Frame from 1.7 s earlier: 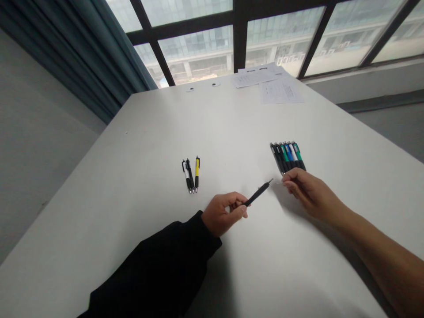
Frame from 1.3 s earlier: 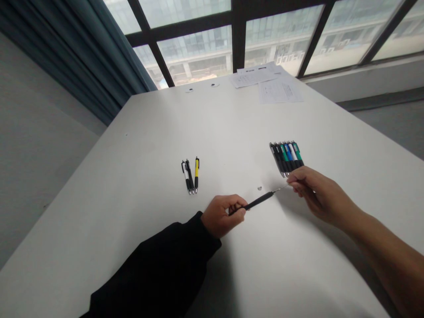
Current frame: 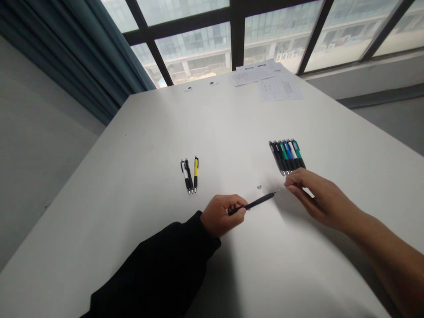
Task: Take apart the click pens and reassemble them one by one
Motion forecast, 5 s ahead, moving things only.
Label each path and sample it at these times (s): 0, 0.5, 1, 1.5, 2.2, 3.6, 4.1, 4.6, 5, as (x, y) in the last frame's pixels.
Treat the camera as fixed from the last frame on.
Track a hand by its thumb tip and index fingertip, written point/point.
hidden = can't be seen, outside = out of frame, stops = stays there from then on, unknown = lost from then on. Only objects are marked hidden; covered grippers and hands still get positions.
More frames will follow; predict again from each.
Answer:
black click pen: (252, 204) (254, 205) (254, 205) (253, 204) (253, 203) (255, 205) (252, 203) (254, 214) (252, 209)
silver cone tip of black pen: (259, 187) (259, 187) (259, 187) (258, 188) (281, 188) (279, 200) (276, 200) hidden hidden
left hand: (244, 212)/(248, 212) (246, 213)/(250, 213) (246, 214)/(250, 216) (246, 212)/(250, 212) (245, 212)/(249, 212) (249, 214)/(252, 209) (249, 207)/(251, 206) (250, 207)/(243, 186) (253, 208)/(244, 177)
right hand: (290, 190)/(287, 191) (281, 195)/(281, 198) (283, 194)/(278, 194) (265, 194)/(257, 194) (281, 193)/(279, 185) (274, 193)/(290, 208) (273, 202)/(292, 212) (269, 243)/(279, 255) (263, 245)/(264, 238)

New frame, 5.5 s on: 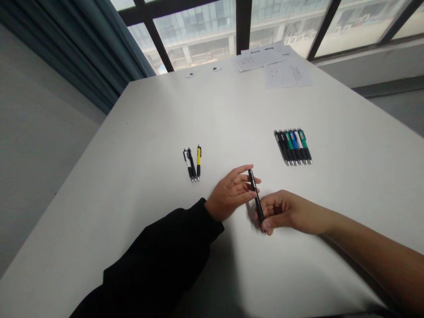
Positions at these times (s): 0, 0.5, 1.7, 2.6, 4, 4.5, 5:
black click pen: (256, 199) (256, 200) (276, 148) stops
yellow and black click pen: (199, 162) (199, 162) (199, 162) (199, 162) (254, 174) (254, 171) (255, 175)
left hand: (258, 197)/(252, 167) (259, 199)/(254, 171) (245, 177)/(234, 165) (241, 177)/(235, 171) (237, 181)/(229, 175) (232, 172)/(229, 174) (230, 172)/(229, 182)
right hand: (263, 229)/(259, 223) (261, 231)/(264, 228) (281, 166)/(287, 175) (279, 168)/(287, 177) (278, 171)/(274, 169) (279, 170)/(277, 173) (281, 169)/(285, 185)

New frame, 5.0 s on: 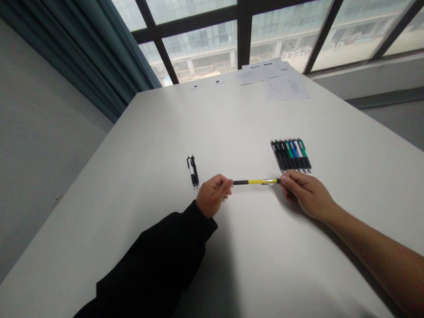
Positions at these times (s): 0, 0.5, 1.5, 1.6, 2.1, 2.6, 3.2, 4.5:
yellow and black click pen: (256, 182) (256, 183) (257, 180) (257, 180) (257, 183) (254, 200) (238, 206) (233, 206)
left hand: (232, 179)/(231, 189) (233, 179)/(230, 193) (236, 181)/(233, 188) (236, 183)/(233, 186) (243, 195)/(235, 189) (261, 219)/(257, 214) (265, 211)/(251, 208) (255, 199)/(241, 215)
right hand: (281, 177)/(286, 192) (281, 175)/(289, 193) (281, 175)/(289, 191) (282, 174)/(287, 190) (281, 176)/(281, 181) (276, 187)/(270, 185) (262, 202)/(266, 211) (261, 205)/(263, 214)

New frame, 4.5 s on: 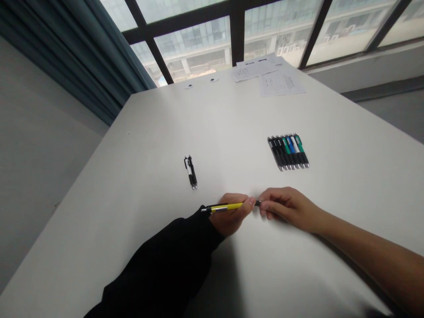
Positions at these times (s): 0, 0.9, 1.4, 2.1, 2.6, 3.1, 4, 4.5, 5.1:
yellow and black click pen: (231, 207) (232, 204) (233, 201) (230, 198) (230, 198) (226, 196) (223, 194) (224, 194) (227, 196)
silver cone tip of yellow pen: hidden (264, 198) (265, 198) (268, 186) (265, 183) stops
small metal pen spring: hidden hidden hidden hidden (263, 195) (268, 195) (265, 186) stops
left hand: (254, 198)/(240, 215) (254, 195)/(258, 215) (251, 190)/(264, 217) (249, 185)/(264, 203) (251, 185)/(264, 205) (250, 189)/(256, 199) (245, 189)/(251, 197) (247, 189)/(251, 197) (250, 190)/(255, 201)
right hand: (260, 204)/(263, 212) (264, 204)/(258, 196) (268, 203)/(259, 199) (273, 192)/(266, 190) (270, 197)/(264, 190) (274, 197)/(274, 200) (273, 187)/(270, 189) (271, 188)/(269, 190) (268, 200)/(266, 196)

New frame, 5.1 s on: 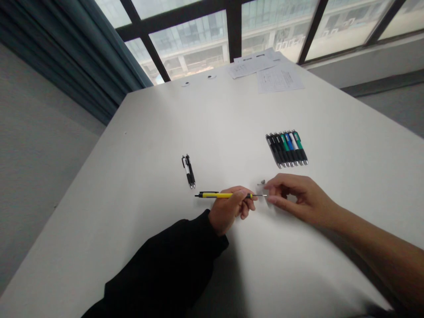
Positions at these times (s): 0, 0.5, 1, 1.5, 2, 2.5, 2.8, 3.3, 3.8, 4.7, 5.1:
yellow and black click pen: (225, 195) (222, 194) (221, 194) (222, 193) (223, 193) (233, 199) (247, 195) (261, 190) (261, 190) (261, 188) (260, 194)
thin black ink refill: (261, 195) (266, 190) (266, 190) (262, 187) stops
left hand: (248, 189)/(254, 199) (247, 188)/(252, 198) (245, 188)/(250, 198) (246, 189)/(251, 199) (247, 188)/(252, 199) (254, 191)/(263, 206) (260, 203)/(258, 194) (242, 197)/(241, 192) (239, 192)/(241, 190) (238, 193)/(240, 191) (245, 200)/(242, 196)
right hand: (267, 198)/(265, 194) (282, 188)/(284, 193) (288, 191)/(289, 195) (280, 188)/(279, 190) (280, 187)/(279, 190) (267, 207)/(261, 197) (274, 196)/(269, 195) (285, 192)/(285, 195) (285, 192)/(286, 195) (285, 189)/(287, 190) (287, 193)/(286, 196)

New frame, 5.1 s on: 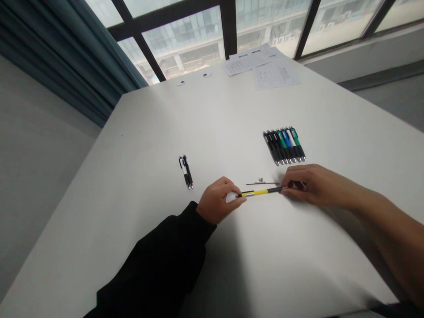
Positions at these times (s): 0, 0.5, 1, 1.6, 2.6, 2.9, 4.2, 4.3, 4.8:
yellow and black click pen: (259, 192) (242, 186) (243, 193) (247, 214) (251, 213) stops
small metal pen spring: (260, 182) (260, 182) (260, 182) (260, 182) (260, 182) (260, 182) (276, 184) (276, 184) (275, 189)
thin black ink refill: (262, 184) (262, 184) (272, 174) (288, 175) hidden hidden hidden hidden hidden
left hand: (244, 198)/(241, 194) (247, 193)/(248, 190) (245, 199)/(247, 182) (252, 214)/(256, 215) (257, 216)/(259, 214) stops
right hand: (286, 190)/(285, 193) (278, 189)/(275, 183) (284, 185)/(291, 184) (302, 164)/(300, 163) (272, 198)/(276, 199) (274, 196)/(271, 190) (279, 182)/(286, 191) stops

